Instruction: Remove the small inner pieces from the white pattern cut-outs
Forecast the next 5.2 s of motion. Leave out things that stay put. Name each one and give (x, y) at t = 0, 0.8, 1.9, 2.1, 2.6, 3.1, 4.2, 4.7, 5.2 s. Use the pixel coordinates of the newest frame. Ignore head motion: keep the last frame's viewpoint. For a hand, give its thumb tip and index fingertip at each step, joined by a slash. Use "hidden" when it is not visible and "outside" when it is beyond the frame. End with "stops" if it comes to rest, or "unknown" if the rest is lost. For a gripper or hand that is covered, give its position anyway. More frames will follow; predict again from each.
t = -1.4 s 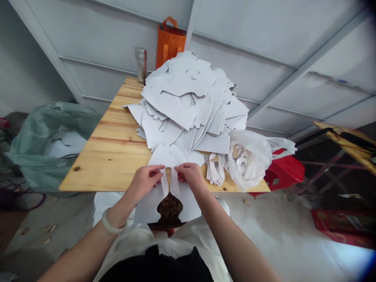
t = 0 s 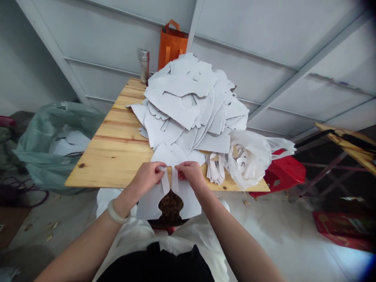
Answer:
left hand: (164, 171)/(168, 168) (171, 166)/(174, 169) (169, 166)/(174, 169) (169, 166)/(174, 169) (174, 177)/(172, 171) (173, 175)/(172, 171) (159, 179)/(166, 175) (159, 185)/(165, 177) (160, 170)/(160, 172)
right hand: (175, 167)/(178, 170) (173, 172)/(177, 171) (176, 174)/(178, 170) stops

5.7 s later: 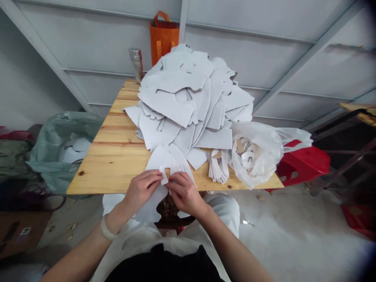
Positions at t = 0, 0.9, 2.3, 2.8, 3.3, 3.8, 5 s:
left hand: (161, 179)/(163, 180) (157, 180)/(166, 180) (156, 188)/(164, 192) (156, 189)/(161, 194) (155, 185)/(159, 189) (156, 182)/(163, 183) (164, 175)/(166, 162)
right hand: (173, 189)/(164, 188) (175, 188)/(167, 190) (178, 189)/(167, 194) (177, 187)/(165, 193) (176, 185)/(164, 190) (174, 188)/(161, 191) (180, 179)/(169, 173)

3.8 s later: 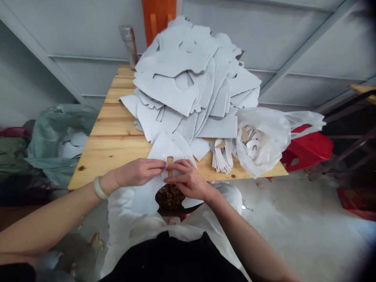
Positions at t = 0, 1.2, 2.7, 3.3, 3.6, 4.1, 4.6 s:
white shoe-upper pattern cut-out: (167, 168) (168, 172) (105, 158) (108, 153) (105, 154) stops
white shoe-upper pattern cut-out: (175, 74) (175, 74) (175, 74) (156, 88) (166, 79) (210, 136) (180, 185)
small white U-shaped strip: (170, 161) (169, 163) (105, 147) (107, 144) stops
left hand: (158, 175)/(165, 176) (166, 168)/(167, 155) (77, 139)/(82, 131) (101, 145)/(107, 141) (113, 132)/(118, 130) (148, 150)/(151, 140) (145, 160)/(150, 137)
right hand: (176, 180)/(164, 183) (182, 171)/(171, 165) (175, 150)/(173, 144) (171, 95)/(169, 102) (194, 44)/(191, 58) (274, 116)/(270, 116) (198, 137)/(188, 126)

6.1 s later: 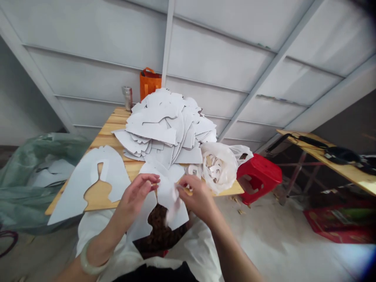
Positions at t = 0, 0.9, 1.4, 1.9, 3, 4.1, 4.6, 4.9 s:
small white U-shaped strip: (175, 204) (162, 206) (157, 208) (158, 201) (155, 213) (160, 207) (159, 197) (156, 188)
left hand: (150, 181)/(157, 181) (158, 207)/(163, 204) (155, 209)/(158, 203) (154, 212)/(159, 206) (152, 205)/(152, 207) (141, 196)/(145, 199) (152, 191)/(145, 190) (151, 184)/(151, 184)
right hand: (181, 188)/(180, 191) (164, 207)/(168, 210) (160, 210)/(154, 213) (158, 205)/(158, 211) (163, 210)/(163, 214) (169, 202)/(167, 204) (164, 190)/(169, 187) (162, 184)/(162, 185)

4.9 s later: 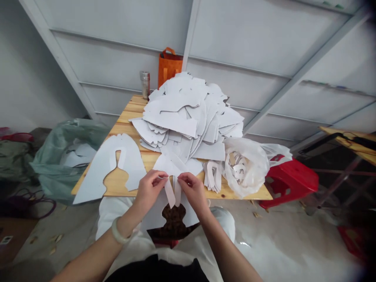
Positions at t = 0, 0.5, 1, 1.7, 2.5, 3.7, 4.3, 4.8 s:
left hand: (167, 178)/(167, 178) (166, 175)/(169, 173) (167, 175)/(169, 174) (166, 175)/(168, 174) (165, 176)/(168, 175) (165, 175)/(168, 175) (167, 174)/(169, 175) (164, 171)/(165, 171)
right hand: (179, 179)/(178, 180) (176, 174)/(173, 174) (177, 175)/(173, 173) (176, 175)/(172, 174) (175, 176)/(172, 174) (171, 191)/(164, 188) (172, 189)/(164, 186) (173, 190)/(166, 189)

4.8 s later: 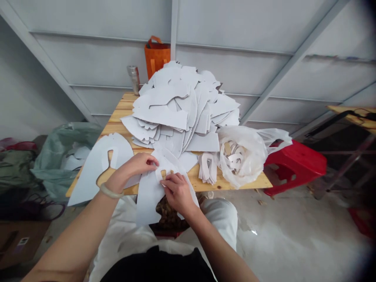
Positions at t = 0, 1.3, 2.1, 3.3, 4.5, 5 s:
left hand: (156, 167)/(158, 167) (155, 179)/(160, 176) (156, 189)/(163, 188) (156, 192)/(165, 193) (155, 192)/(163, 192) (157, 193)/(162, 195)
right hand: (166, 186)/(159, 185) (164, 182)/(159, 182) (165, 195)/(168, 197) (175, 189)/(181, 193) (173, 190)/(180, 194) (178, 185)/(185, 185)

